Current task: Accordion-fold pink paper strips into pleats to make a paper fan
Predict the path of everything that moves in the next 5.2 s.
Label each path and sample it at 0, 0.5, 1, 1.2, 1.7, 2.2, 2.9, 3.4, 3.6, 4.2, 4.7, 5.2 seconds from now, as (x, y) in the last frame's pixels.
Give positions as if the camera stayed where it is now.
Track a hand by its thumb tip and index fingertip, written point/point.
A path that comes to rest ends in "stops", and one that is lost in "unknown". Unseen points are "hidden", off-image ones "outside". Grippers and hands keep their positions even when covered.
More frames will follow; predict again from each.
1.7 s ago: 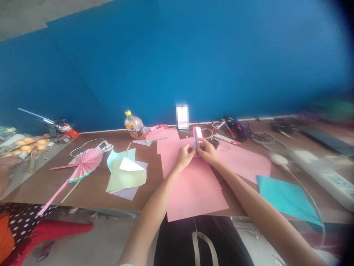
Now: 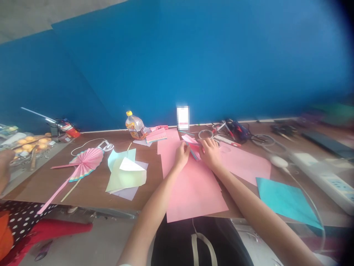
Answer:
creased pink paper with teal edges: (194, 147) (193, 147) (194, 153) (194, 152) (194, 153) (195, 154) (198, 161) (198, 163) stops
left hand: (190, 146)/(189, 149) (192, 150)/(190, 153) (190, 150)/(189, 154) (190, 148)/(189, 150) (188, 149)/(187, 150) (191, 150)/(191, 150) (192, 151)/(192, 154) stops
right hand: (202, 146)/(198, 141) (196, 151)/(193, 148) (199, 150)/(196, 148) (197, 150)/(194, 149) (199, 151)/(196, 151) stops

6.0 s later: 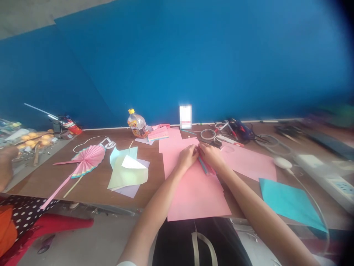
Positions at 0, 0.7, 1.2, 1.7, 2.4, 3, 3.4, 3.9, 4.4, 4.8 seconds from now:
creased pink paper with teal edges: (202, 163) (203, 164) (203, 162) (204, 157) (201, 153) (201, 158) (202, 165) (197, 157) (199, 161) (198, 161)
left hand: (197, 152)/(198, 150) (195, 151)/(195, 155) (194, 150)/(195, 149) (189, 148)/(193, 149) (179, 143)/(181, 146) (179, 143)/(181, 149) (196, 149)/(194, 139) (184, 141)/(184, 147) (183, 145)/(184, 143) (188, 145)/(188, 140)
right hand: (201, 150)/(199, 149) (202, 152)/(201, 152) (203, 146)/(202, 146) (212, 138)/(209, 136) unknown

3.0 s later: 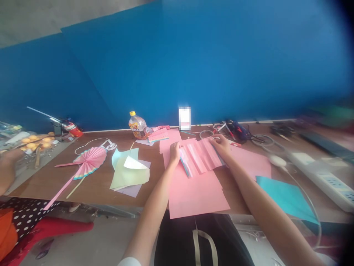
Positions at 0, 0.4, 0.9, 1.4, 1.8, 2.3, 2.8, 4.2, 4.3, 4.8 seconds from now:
creased pink paper with teal edges: (200, 157) (201, 163) (196, 156) (198, 160) (197, 160) (200, 165) (201, 167) (202, 164) stops
left hand: (178, 143)/(180, 148) (195, 148)/(193, 139) (184, 141)/(184, 147) (183, 144)/(184, 143) (188, 145)/(187, 140) (193, 148)/(193, 146) (198, 151)/(196, 145) (194, 150)/(193, 149) stops
right hand: (210, 139)/(211, 138) (198, 144)/(199, 144) (207, 139)/(207, 136) (207, 141)/(207, 139) (207, 142)/(205, 143) (206, 143)/(203, 143) (207, 145)/(203, 145) (204, 143)/(203, 145) (205, 143)/(204, 145) (207, 142)/(206, 144)

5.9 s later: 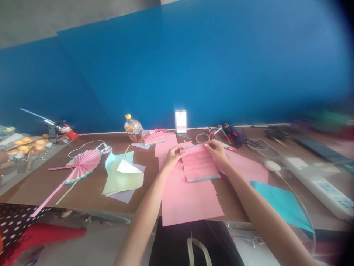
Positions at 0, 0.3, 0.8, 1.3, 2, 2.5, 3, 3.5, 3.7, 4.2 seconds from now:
creased pink paper with teal edges: (199, 163) (197, 164) (198, 162) (198, 164) (197, 164) (196, 172) stops
left hand: (186, 153)/(185, 149) (188, 153)/(188, 149) (184, 149)/(184, 149) (188, 152)/(187, 151) (185, 151)/(186, 149) (191, 154)/(191, 156) (189, 155)/(192, 157) (190, 155)/(193, 151) (188, 153)/(187, 156) (190, 156)/(191, 157)
right hand: (205, 145)/(206, 146) (204, 146)/(205, 148) (205, 145)/(205, 147) (205, 145)/(206, 148) (204, 146)/(204, 146) (197, 151)/(199, 152) (199, 151)/(197, 146) (199, 151)/(199, 151) (199, 151)/(200, 151) (197, 154)/(195, 153)

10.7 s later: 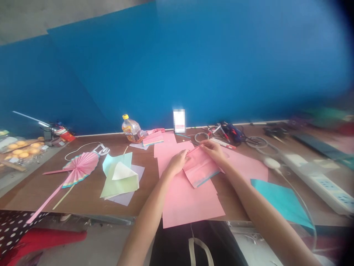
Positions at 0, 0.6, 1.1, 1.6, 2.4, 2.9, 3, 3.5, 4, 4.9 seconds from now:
creased pink paper with teal edges: (200, 166) (200, 166) (197, 170) (196, 172) (197, 175) (198, 171) (199, 171) (198, 168) (199, 165) (196, 168)
left hand: (190, 157)/(191, 153) (186, 154)/(190, 153) (189, 154)/(190, 154) (189, 154)/(190, 155) (190, 157)/(189, 160) (185, 158)/(188, 160) (186, 158)/(188, 160) (185, 158)/(188, 160) (187, 153)/(189, 151) (182, 157)/(187, 156)
right hand: (202, 146)/(200, 144) (202, 146)/(200, 145) (198, 149)/(196, 148) (195, 151)/(195, 150) (197, 151)/(195, 151) (198, 152)/(197, 152) (198, 151)/(197, 152) (197, 152)/(194, 152) (200, 150)/(197, 152) (196, 154)/(194, 155)

